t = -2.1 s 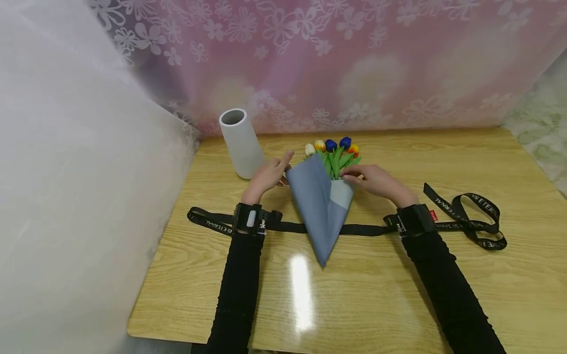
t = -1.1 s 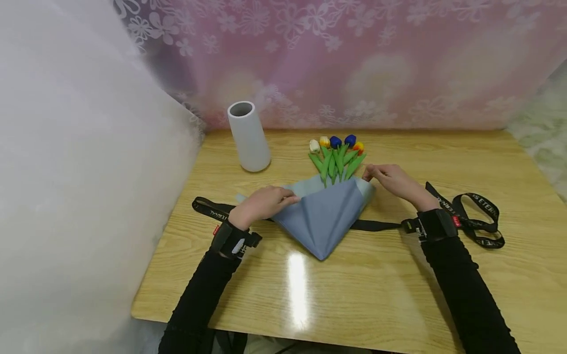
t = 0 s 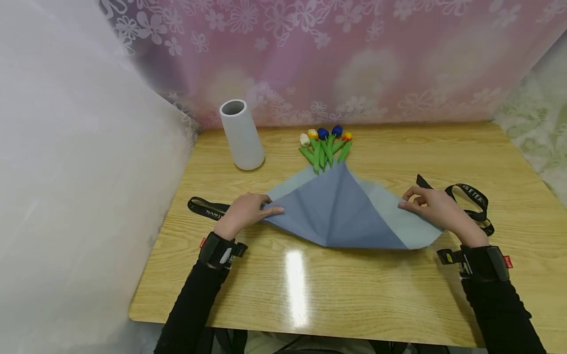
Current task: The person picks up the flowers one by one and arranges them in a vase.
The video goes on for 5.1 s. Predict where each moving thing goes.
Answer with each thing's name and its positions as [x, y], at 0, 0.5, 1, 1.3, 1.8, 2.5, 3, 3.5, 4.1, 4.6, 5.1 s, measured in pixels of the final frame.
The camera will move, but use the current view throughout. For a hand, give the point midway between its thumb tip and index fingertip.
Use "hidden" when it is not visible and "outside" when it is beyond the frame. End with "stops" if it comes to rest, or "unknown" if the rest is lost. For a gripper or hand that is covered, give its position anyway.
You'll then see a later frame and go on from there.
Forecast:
blue-grey wrapping paper: [335, 211] [336, 211] [331, 215] [323, 212] [326, 218] [325, 243] [341, 229] [349, 223] [353, 220] stops
white ceramic vase: [242, 136] [242, 136] [242, 136] [242, 136] [242, 136] [242, 136] [242, 136] [242, 136] [242, 136] [240, 136] [262, 140]
left hand: [282, 207] [282, 198] [304, 220] [283, 216] [264, 240] [282, 236] [298, 221] [306, 215] [236, 124] [240, 120] [261, 124]
right hand: [403, 202] [411, 192] [371, 209] [373, 223] [385, 251] [365, 243] [381, 218] [387, 207] [287, 140] [250, 125] [271, 129]

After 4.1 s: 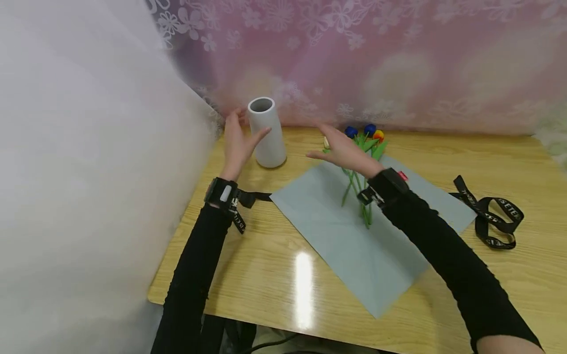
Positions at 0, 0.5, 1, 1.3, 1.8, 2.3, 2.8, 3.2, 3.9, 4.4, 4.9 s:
white ceramic vase: [268, 134] [267, 133] [288, 139] [298, 147] [299, 159] stops
blue tulip: [358, 148] [358, 148] [358, 148] [358, 148] [358, 148] [358, 148] [358, 148] [358, 148] [366, 155] [369, 147] [373, 118]
left hand: [265, 122] [267, 118] [288, 123] [299, 130] [300, 143] [300, 146] [302, 149] stops
right hand: [314, 140] [277, 123] [298, 129] [307, 138] [309, 152] [318, 148] [370, 154] [368, 167] [368, 168] [371, 162] [374, 136]

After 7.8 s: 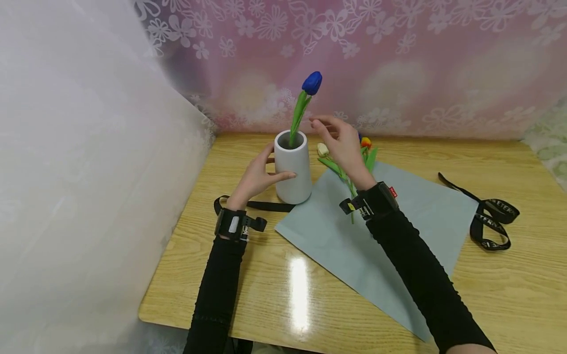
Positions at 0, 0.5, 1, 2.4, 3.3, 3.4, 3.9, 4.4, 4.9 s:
yellow-orange tulip: [369, 167] [369, 167] [369, 167] [371, 176] [381, 169] [381, 167] [386, 154] [387, 151] [387, 144]

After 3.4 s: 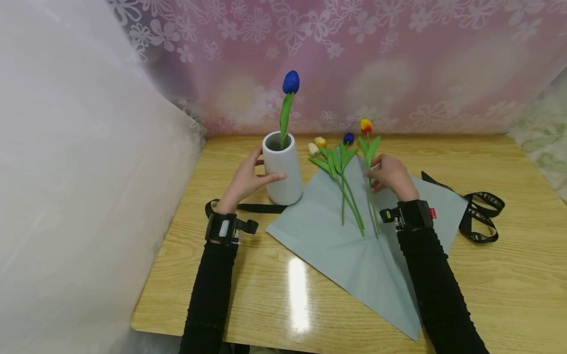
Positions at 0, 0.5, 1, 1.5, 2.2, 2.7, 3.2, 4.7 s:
yellow-orange tulip: [369, 165] [373, 153] [373, 149] [372, 142] [372, 135] [369, 133] [358, 133] [339, 88]
right hand: [371, 171] [374, 159] [374, 156] [374, 149] [374, 142] [371, 140] [360, 141] [337, 101]

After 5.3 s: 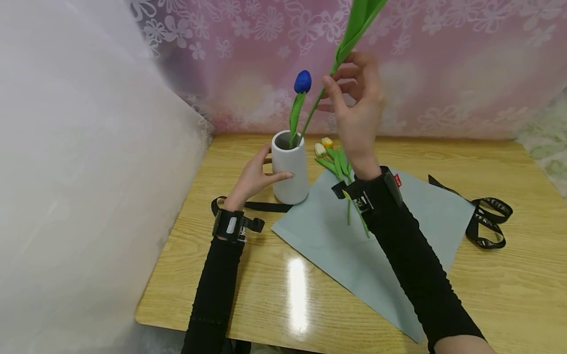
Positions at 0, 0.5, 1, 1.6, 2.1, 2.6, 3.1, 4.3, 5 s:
yellow-orange tulip: [338, 63] [326, 75] [314, 97] [306, 115] [299, 129] [297, 134] stops
right hand: [334, 69] [322, 84] [312, 106] [307, 124] [306, 131] [347, 120] [363, 132] [346, 180] [347, 183]

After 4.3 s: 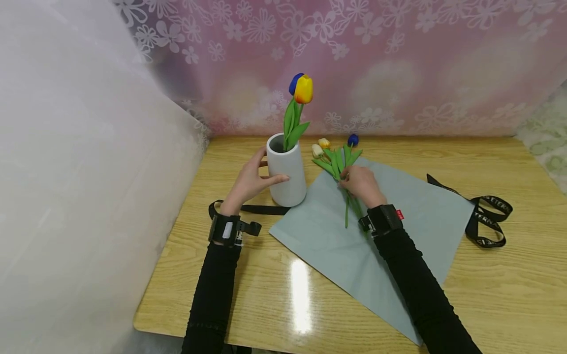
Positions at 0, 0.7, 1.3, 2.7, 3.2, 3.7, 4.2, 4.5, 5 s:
white tulip: [335, 175] [334, 174] [336, 166] [343, 139] [342, 132] [334, 122] [341, 72] [328, 58] [314, 73]
right hand: [344, 181] [344, 184] [343, 176] [349, 149] [348, 141] [345, 128] [340, 81] [325, 64] [312, 80]

